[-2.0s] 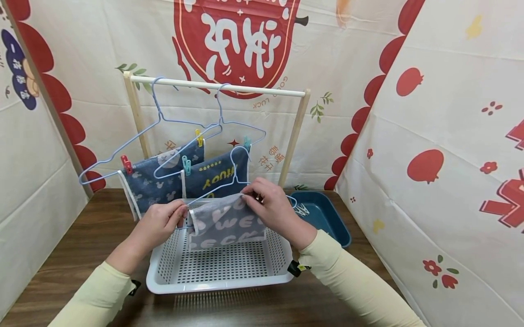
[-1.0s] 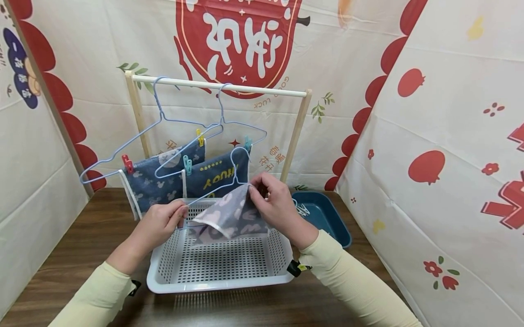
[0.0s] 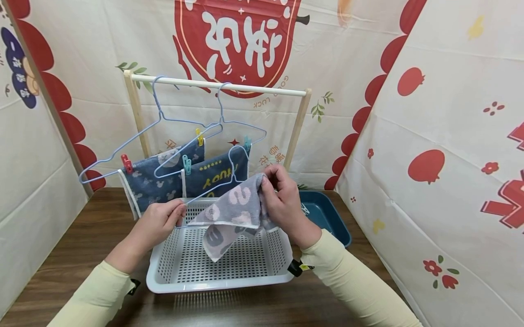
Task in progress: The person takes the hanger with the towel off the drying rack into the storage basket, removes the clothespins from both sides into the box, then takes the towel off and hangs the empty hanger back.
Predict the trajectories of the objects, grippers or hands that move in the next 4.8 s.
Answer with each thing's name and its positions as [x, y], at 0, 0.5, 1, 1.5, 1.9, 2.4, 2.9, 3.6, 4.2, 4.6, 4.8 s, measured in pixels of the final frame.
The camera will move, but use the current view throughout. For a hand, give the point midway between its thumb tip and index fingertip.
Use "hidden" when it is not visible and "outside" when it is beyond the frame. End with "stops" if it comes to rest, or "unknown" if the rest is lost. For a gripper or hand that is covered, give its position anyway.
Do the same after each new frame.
gray towel with pink pattern: [234, 214] [240, 214] [240, 223] [223, 235] [224, 242] [222, 254] stops
right hand: [270, 178] [278, 176] [268, 181] [247, 194] [244, 208] [258, 237] [261, 250] [274, 223] [285, 217] stops

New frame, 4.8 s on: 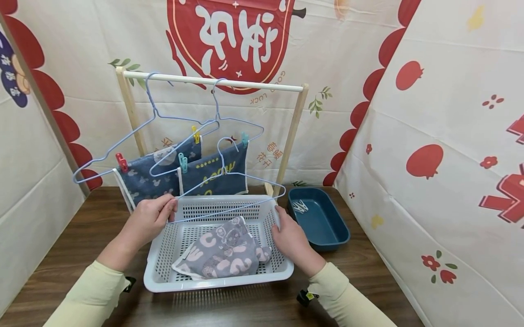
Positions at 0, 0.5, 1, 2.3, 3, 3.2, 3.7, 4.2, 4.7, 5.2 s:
light blue wire hanger: [224, 174] [225, 172] [223, 165] [243, 110] [276, 102] [280, 103] [287, 114] [289, 118] stops
left hand: [185, 208] [186, 207] [182, 201] [203, 150] [244, 135] [251, 137] [260, 142] [264, 151] [267, 159] [264, 155]

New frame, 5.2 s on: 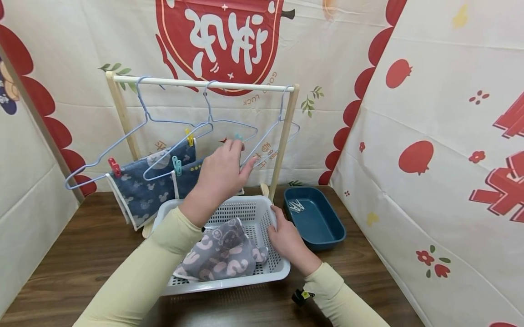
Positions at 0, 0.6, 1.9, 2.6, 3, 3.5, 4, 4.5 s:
light blue wire hanger: [210, 121] [210, 121] [212, 121] [207, 115] [204, 112] [193, 109] [179, 114] [175, 114]
blue towel with yellow lettering: [188, 180] [188, 180] [214, 174] [217, 172] [214, 170] [209, 170] [200, 178] [198, 181]
teal clothespin: [238, 137] [238, 137] [241, 140] [245, 136] [243, 133] [242, 134] [238, 144] [241, 149]
teal clothespin: [177, 165] hidden [181, 167] [179, 165] [173, 164] [162, 163] [145, 171] [139, 175]
left hand: [257, 155] [191, 141] [182, 162] [182, 153] [175, 153] [163, 152] [144, 161] [138, 163]

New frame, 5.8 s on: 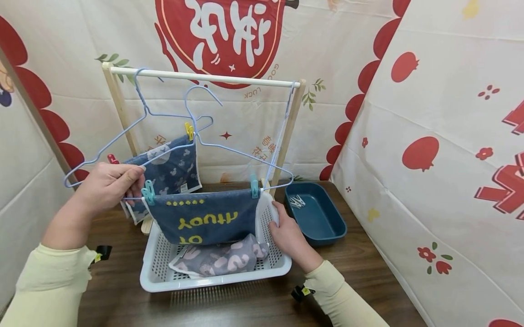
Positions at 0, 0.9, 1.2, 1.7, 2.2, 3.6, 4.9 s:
light blue wire hanger: [197, 143] [216, 165] [220, 170] stops
blue towel with yellow lettering: [206, 216] [211, 232] [212, 233] stops
teal clothespin: [255, 187] [263, 203] [264, 204] stops
teal clothespin: [149, 193] [168, 206] [173, 208] [176, 208] stops
left hand: [152, 180] [171, 195] [176, 199] [180, 200] stops
right hand: [280, 211] [279, 211] [279, 211] [286, 211] [278, 202] [269, 199] [269, 199]

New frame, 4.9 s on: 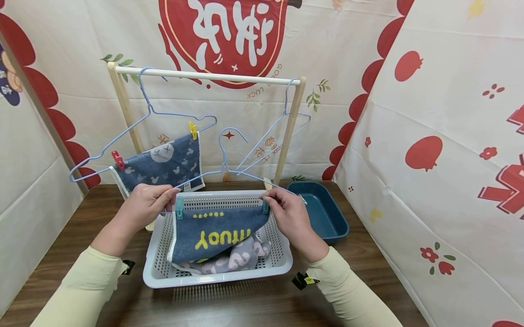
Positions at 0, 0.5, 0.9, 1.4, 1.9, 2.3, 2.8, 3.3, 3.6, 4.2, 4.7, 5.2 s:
teal clothespin: [265, 205] [266, 201] [274, 192] [295, 180] [308, 180] [309, 187] [309, 189] [309, 198] [308, 198] [307, 198] stops
right hand: [270, 198] [273, 194] [283, 184] [301, 177] [313, 178] [318, 186] [321, 188] [323, 200] [323, 199] [321, 200] [319, 202] [322, 189]

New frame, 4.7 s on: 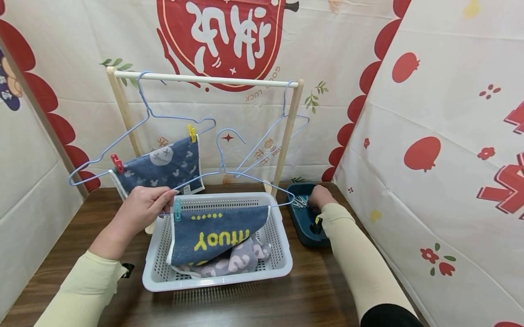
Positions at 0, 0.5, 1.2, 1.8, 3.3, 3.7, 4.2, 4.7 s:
blue towel with yellow lettering: [215, 233] [214, 233] [215, 234] [210, 234] [203, 240] stops
right hand: [319, 204] [322, 191] [303, 167] [235, 203] [185, 206] [184, 206] [187, 206] [191, 199]

